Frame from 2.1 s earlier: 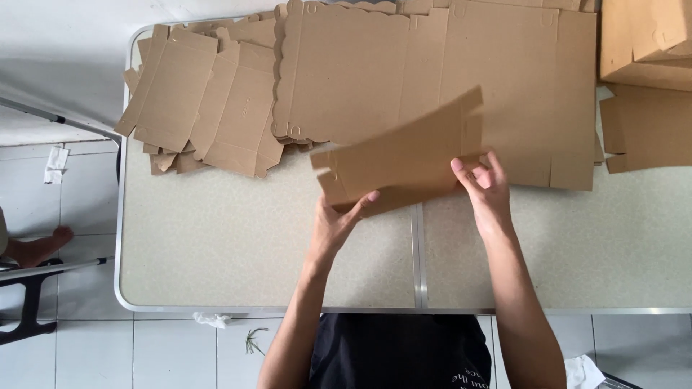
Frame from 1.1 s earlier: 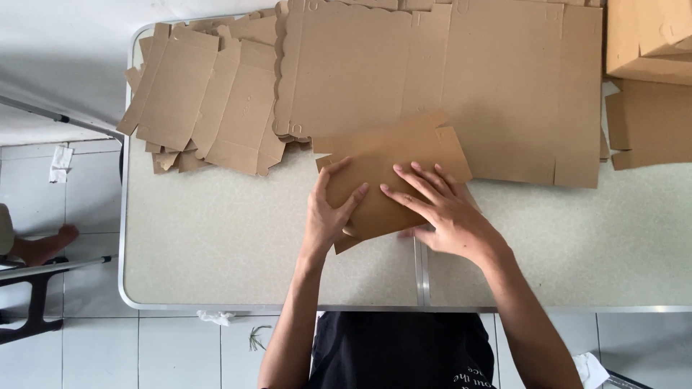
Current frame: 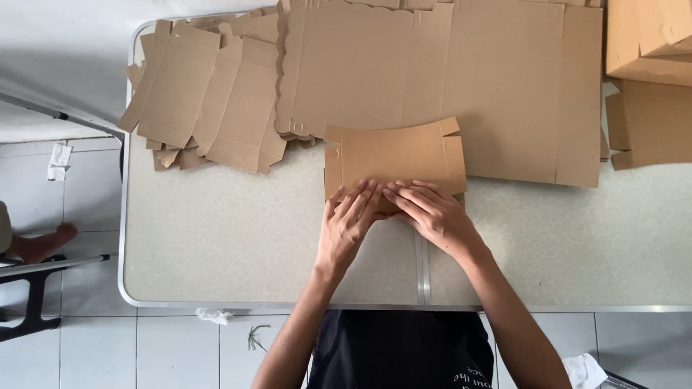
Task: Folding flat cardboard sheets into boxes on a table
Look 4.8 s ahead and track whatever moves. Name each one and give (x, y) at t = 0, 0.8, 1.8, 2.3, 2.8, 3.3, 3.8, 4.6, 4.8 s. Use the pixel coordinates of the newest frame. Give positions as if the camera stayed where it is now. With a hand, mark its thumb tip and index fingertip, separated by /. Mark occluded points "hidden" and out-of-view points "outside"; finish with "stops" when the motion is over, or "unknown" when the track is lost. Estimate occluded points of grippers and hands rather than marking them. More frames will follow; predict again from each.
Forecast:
small brown cardboard box blank: (394, 168) (401, 178) (394, 142) (397, 150) (400, 155) (400, 158) (403, 140) (395, 98) (395, 98)
left hand: (384, 217)/(379, 189) (381, 228)/(388, 241) (371, 179)/(360, 149) (353, 173)/(316, 142) (359, 177)/(340, 168) (373, 208)/(377, 183) (357, 195)/(374, 197) (383, 181)/(383, 185) (380, 175)/(377, 176)
right hand: (392, 215)/(384, 194) (426, 228)/(412, 222) (431, 178)/(434, 146) (448, 168)/(475, 130) (449, 189)/(498, 149) (443, 193)/(441, 175) (468, 184)/(465, 192) (427, 180)/(420, 176) (431, 173)/(422, 169)

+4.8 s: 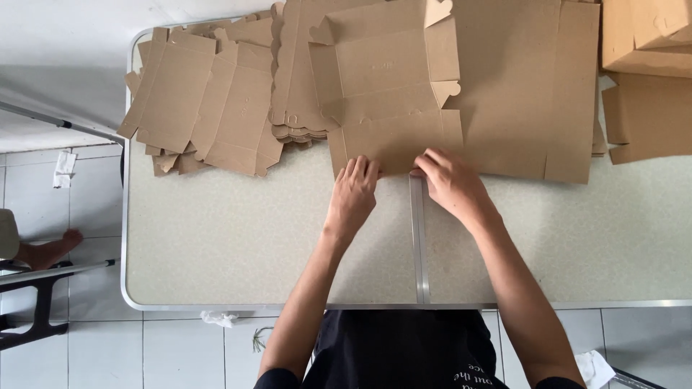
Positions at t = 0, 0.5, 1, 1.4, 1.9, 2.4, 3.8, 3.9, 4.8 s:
small brown cardboard box blank: (389, 97) (391, 90) (395, 87) (396, 93) (401, 93) (404, 97) (405, 101) (405, 103) (401, 97)
left hand: (376, 175)/(373, 176) (373, 173)/(384, 168) (378, 186)/(379, 161) (418, 165)/(416, 166) (414, 172)/(412, 174) (352, 180)/(336, 172) (352, 191)/(331, 161) (360, 194)/(329, 158) (366, 182)/(366, 155)
right hand: (428, 172)/(418, 167) (419, 158)/(439, 138) (428, 158)/(460, 134) (452, 160)/(485, 136) (443, 171)/(438, 162) (448, 174)/(445, 168) (457, 175)/(470, 168) (467, 170)/(478, 154) (448, 163)/(469, 135)

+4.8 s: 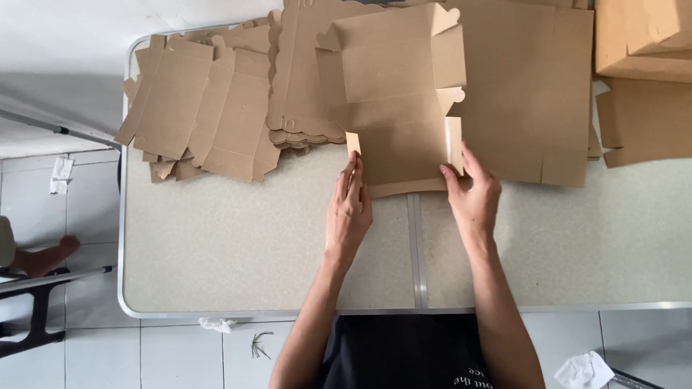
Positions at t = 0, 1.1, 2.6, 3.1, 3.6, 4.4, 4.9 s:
small brown cardboard box blank: (396, 104) (391, 117) (418, 150) (426, 137) (416, 139) (413, 137) (385, 146)
left hand: (362, 188)/(362, 162) (358, 188)/(348, 156) (420, 245)/(423, 206) (373, 199)/(380, 186) (384, 193)/(379, 192) (386, 196)/(387, 198) (401, 197)/(400, 193)
right hand: (444, 168)/(464, 140) (432, 207)/(429, 159) (464, 180)/(509, 160) (492, 152)/(508, 172) (452, 214)/(445, 203) (442, 200)/(427, 194) (433, 200)/(411, 198)

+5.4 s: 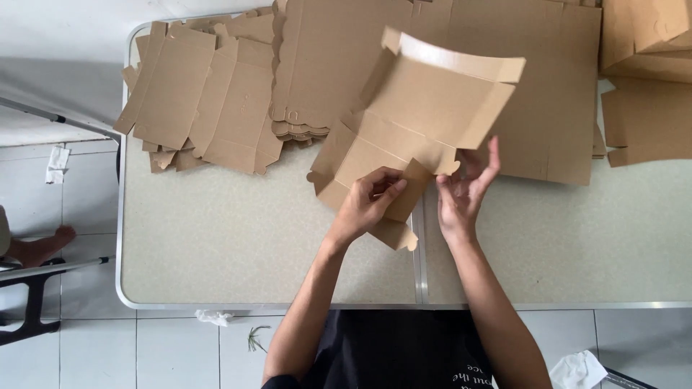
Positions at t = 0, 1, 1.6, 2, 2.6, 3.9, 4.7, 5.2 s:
small brown cardboard box blank: (409, 138) (418, 126) (424, 123) (428, 138) (441, 144) (441, 136) (445, 139) (426, 129)
left hand: (404, 184)/(406, 176) (395, 186)/(401, 189) (391, 164)/(399, 171) (360, 189)/(342, 197) (381, 190)/(374, 182) (387, 194)/(388, 183) (404, 196)/(406, 194) (412, 194)/(411, 188)
right hand: (438, 173)/(495, 142) (426, 177)/(413, 178) (433, 175)/(421, 172) (416, 191)/(405, 182) (414, 194)/(405, 187) (417, 195)/(407, 194) (421, 201)/(403, 194) (425, 200)/(411, 191)

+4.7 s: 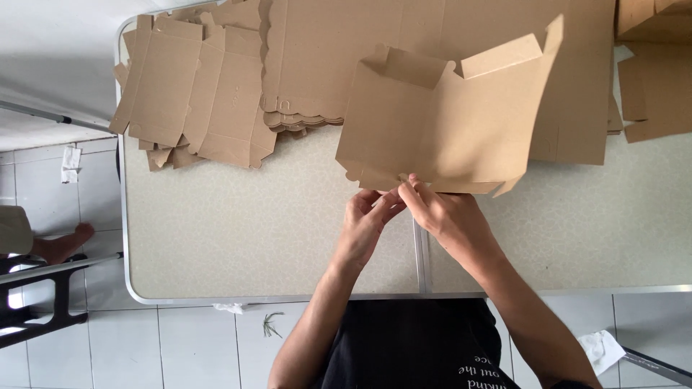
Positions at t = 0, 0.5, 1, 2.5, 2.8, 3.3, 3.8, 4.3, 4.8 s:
small brown cardboard box blank: (443, 124) (421, 115) (428, 119) (431, 123) (435, 122) (424, 110) (400, 104) (390, 109) (388, 111)
left hand: (400, 188)/(403, 185) (408, 186)/(407, 179) (413, 186)/(408, 170) (412, 201)/(418, 206) (408, 194)/(414, 200) (400, 178)/(406, 179) (405, 177)/(409, 176) (404, 165)/(405, 162) (422, 184)/(424, 164)
right hand: (421, 190)/(400, 185) (424, 190)/(408, 182) (424, 189)/(421, 191) (439, 182)/(437, 192) (442, 180)/(432, 189) (440, 177)/(417, 170) (426, 169)/(421, 162) (454, 158)/(473, 143) (416, 171)/(434, 141)

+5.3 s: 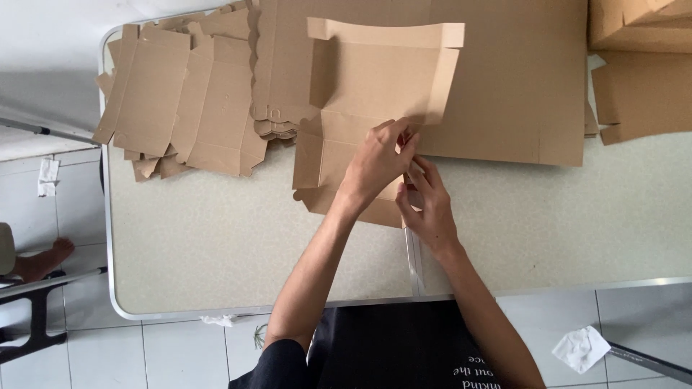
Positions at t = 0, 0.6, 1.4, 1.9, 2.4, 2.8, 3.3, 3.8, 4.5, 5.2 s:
small brown cardboard box blank: (370, 124) (354, 128) (359, 133) (367, 148) (376, 156) (375, 166) (378, 179) (374, 190) (378, 207) (374, 221)
left hand: (419, 139)/(414, 139) (399, 142)/(399, 148) (416, 156)/(414, 159) (382, 122)/(335, 53) (354, 115)/(351, 86) (358, 134)/(358, 119) (368, 185)/(379, 165) (375, 152)/(375, 138) (370, 156)/(394, 146) (400, 190)/(410, 161)
right hand: (400, 185)/(403, 156) (415, 176)/(418, 165) (428, 157)/(428, 161) (431, 160)/(431, 162) (417, 169)/(429, 145) (419, 164)/(429, 155) (419, 174)/(425, 166) (420, 171)/(421, 152) (413, 183)/(415, 180) (416, 185)/(410, 184)

